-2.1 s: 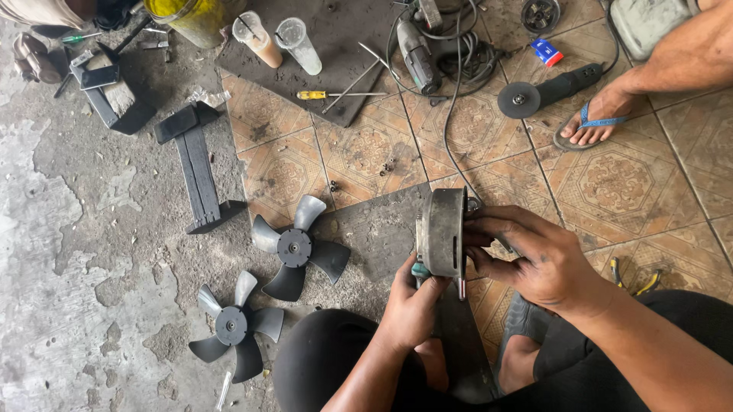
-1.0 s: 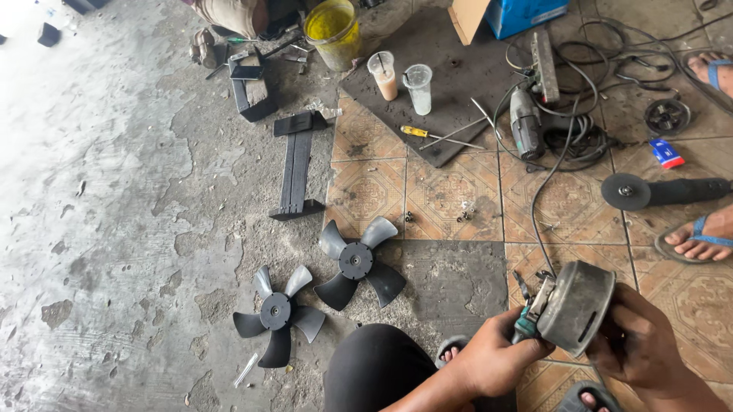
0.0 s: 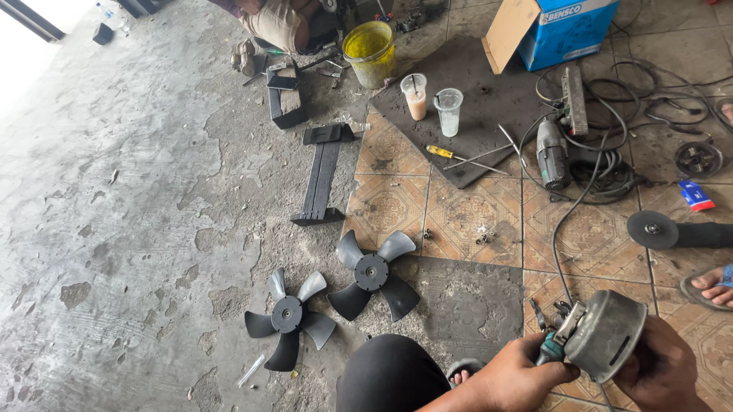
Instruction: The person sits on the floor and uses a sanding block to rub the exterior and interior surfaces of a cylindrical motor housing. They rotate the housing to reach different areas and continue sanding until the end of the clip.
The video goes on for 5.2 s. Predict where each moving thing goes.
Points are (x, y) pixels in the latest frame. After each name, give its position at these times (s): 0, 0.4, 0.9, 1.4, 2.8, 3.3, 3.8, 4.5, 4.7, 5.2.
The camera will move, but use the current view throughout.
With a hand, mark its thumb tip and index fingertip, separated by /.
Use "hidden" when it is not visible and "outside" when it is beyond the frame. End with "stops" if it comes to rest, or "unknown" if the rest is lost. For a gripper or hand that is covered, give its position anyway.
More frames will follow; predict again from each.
cylindrical metal motor housing: (605, 335) (604, 335) (598, 331) (584, 315) (603, 328) (599, 327) (597, 327) stops
reddish-brown piece of sandpaper: (646, 358) (645, 354) (637, 351) (618, 327) (651, 335) (646, 332) (639, 333) stops
teal-handled pliers: (553, 346) (553, 347) (548, 344) (540, 331) (547, 337) (546, 337) stops
left hand: (575, 373)/(575, 351) (576, 372)/(577, 348) (566, 369)/(568, 343) (559, 355)/(556, 336) (562, 360)/(555, 346) (558, 360)/(550, 350) stops
right hand: (614, 347)/(619, 324) (619, 336)/(624, 311) (614, 335)/(618, 314) (598, 332)/(610, 300) (614, 355)/(619, 305) (611, 356)/(619, 308) (611, 353)/(630, 299) (604, 351)/(615, 308) stops

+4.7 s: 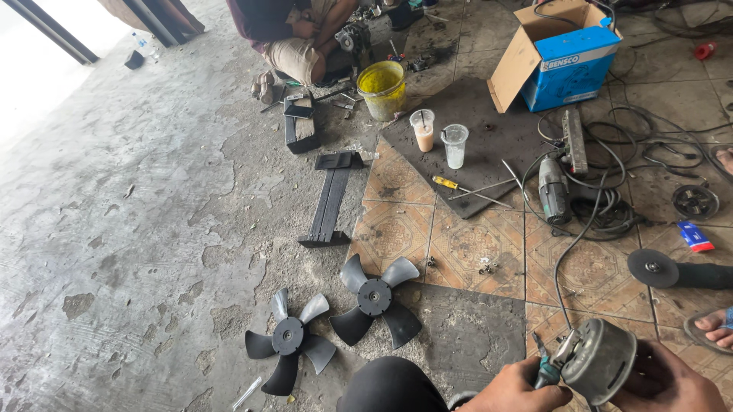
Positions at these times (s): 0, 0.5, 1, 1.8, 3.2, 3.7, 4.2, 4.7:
cylindrical metal motor housing: (599, 360) (599, 361) (596, 355) (594, 351) (593, 358) (563, 347) (550, 345) (556, 339)
reddish-brown piece of sandpaper: (646, 371) (645, 374) (639, 371) (637, 360) (626, 373) (595, 364) (591, 362) (603, 356)
teal-handled pliers: (549, 368) (548, 369) (546, 365) (546, 363) (545, 368) (522, 360) stops
left hand: (561, 393)/(554, 382) (561, 394)/(554, 383) (559, 390)/(554, 381) (559, 385)/(554, 374) (558, 386)/(557, 377) (536, 378)/(542, 364) (530, 377)/(534, 368) (538, 374)/(539, 376)
right hand: (614, 390)/(625, 349) (613, 395)/(622, 352) (626, 389)/(628, 342) (615, 382)/(616, 337) (613, 388)/(629, 353) (606, 372)/(612, 339) (590, 357)/(606, 343) (583, 370)/(606, 342)

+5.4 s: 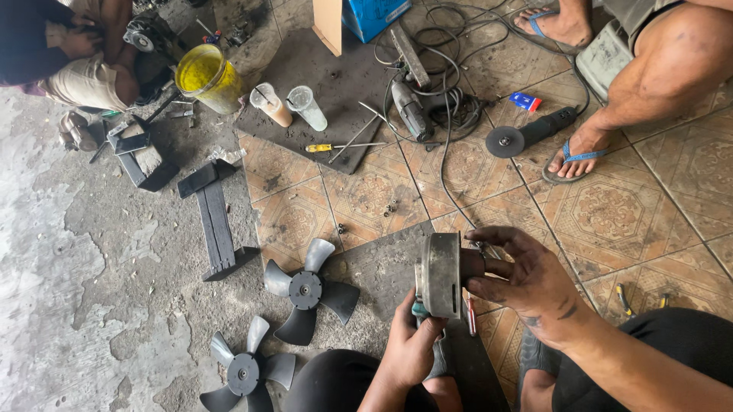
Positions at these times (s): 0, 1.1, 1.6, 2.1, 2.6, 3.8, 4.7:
reddish-brown piece of sandpaper: (472, 264) (471, 279) (467, 279) (465, 274) (469, 276) (465, 274) (470, 290)
right hand: (480, 288)/(474, 242) (475, 297)/(468, 277) (467, 301)/(463, 262) (462, 296)/(456, 264) (468, 299)/(463, 267) (470, 294)/(463, 261) (466, 288)/(464, 277)

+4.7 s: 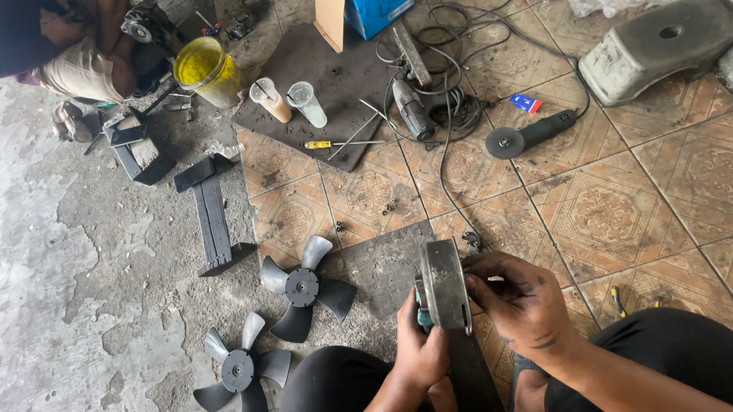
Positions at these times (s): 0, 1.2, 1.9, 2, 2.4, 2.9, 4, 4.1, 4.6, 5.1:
cylindrical metal motor housing: (444, 285) (439, 264) (455, 269) (455, 270) (441, 277) (447, 308) (463, 301) (458, 297) (444, 289) (457, 304)
reddish-brown piece of sandpaper: (475, 288) (461, 263) (477, 271) (478, 276) (469, 287) (478, 309) (493, 307) (488, 300) (473, 295) (486, 312)
teal-handled pliers: (424, 316) (422, 303) (434, 306) (435, 307) (426, 316) (420, 332) (433, 323) (430, 321) (426, 323) (432, 330)
left hand: (446, 317)/(443, 285) (439, 304)/(443, 313) (453, 314)/(458, 322) (453, 315)/(458, 321) (451, 322)/(454, 313) (444, 327)/(442, 297) (457, 332)/(458, 299) (454, 329)/(451, 296) (452, 327)/(454, 309) (458, 329)/(457, 302)
right hand: (471, 286)/(469, 276) (463, 286)/(456, 258) (465, 283)/(471, 262) (465, 283)/(471, 264) (454, 279)/(457, 261) (468, 287)/(454, 277) (493, 301)/(476, 298) (485, 301)/(481, 285) (465, 294)/(472, 273) (480, 294)/(478, 282)

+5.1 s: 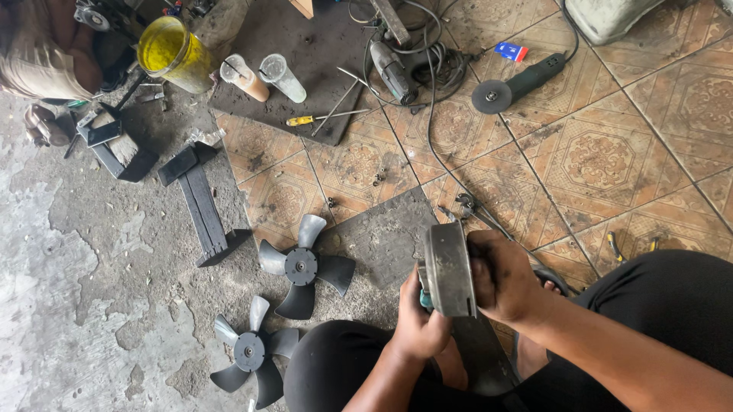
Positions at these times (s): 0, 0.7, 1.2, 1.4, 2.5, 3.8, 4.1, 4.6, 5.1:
cylindrical metal motor housing: (450, 270) (456, 260) (470, 270) (463, 259) (481, 264) (470, 270) (467, 273) stops
reddish-brown piece of sandpaper: (480, 276) (486, 267) (500, 274) (492, 269) hidden (574, 285) (572, 310) (570, 308) (591, 249)
teal-handled pliers: (426, 299) (432, 293) (437, 296) (438, 291) (445, 292) (440, 306) (434, 307) stops
left hand: (452, 295)/(450, 268) (453, 301)/(452, 269) (452, 306)/(456, 275) (458, 301)/(464, 272) (457, 305)/(456, 276) (469, 313)/(478, 290) (463, 314)/(469, 288) (469, 318)/(460, 280) (462, 316)/(452, 279)
right hand: (473, 259)/(470, 246) (478, 258)/(478, 241) (497, 258)/(485, 250) (487, 256)/(487, 239) (508, 248)/(490, 239) (613, 246)/(539, 276) (581, 288)/(541, 282) (564, 287)/(539, 275) (610, 270)/(575, 244)

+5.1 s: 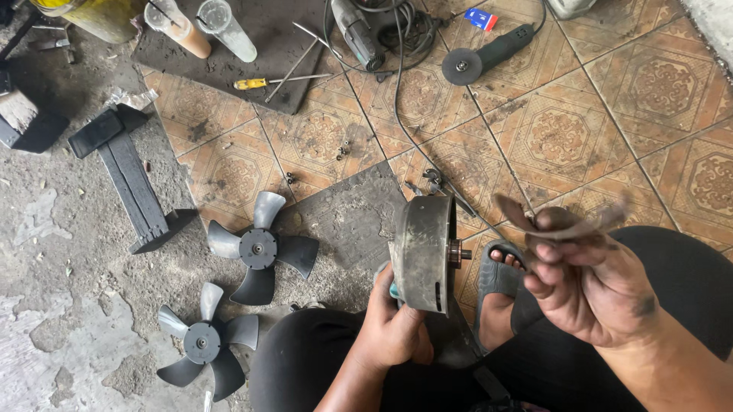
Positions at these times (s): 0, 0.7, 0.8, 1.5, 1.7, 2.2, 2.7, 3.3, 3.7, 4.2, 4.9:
cylindrical metal motor housing: (425, 254) (401, 244) (404, 245) (424, 249) (436, 256) (441, 255) (442, 255) (441, 249) (436, 247) (436, 257) (435, 270)
reddish-brown piece of sandpaper: (555, 223) (518, 232) (512, 232) (501, 240) (489, 234) (489, 243) (481, 250) (484, 248) (478, 245) (498, 237) (479, 260)
left hand: (425, 296)/(413, 257) (407, 288)/(409, 261) (409, 289)/(410, 261) (425, 292)/(427, 264) (435, 300)/(428, 252) (437, 296)/(432, 246) (435, 297)/(435, 250) (435, 293)/(438, 258) (433, 290)/(433, 253) (435, 297)/(436, 259) (431, 304)/(438, 262)
right hand: (573, 244)/(540, 219) (528, 257)/(529, 217) (525, 259)/(527, 214) (503, 247)/(501, 236) (495, 237)/(494, 238) (499, 242)/(494, 238) (487, 285)/(480, 269) (489, 267)/(483, 257) (487, 264)/(482, 255) (509, 235)/(501, 219) (490, 307)/(480, 280)

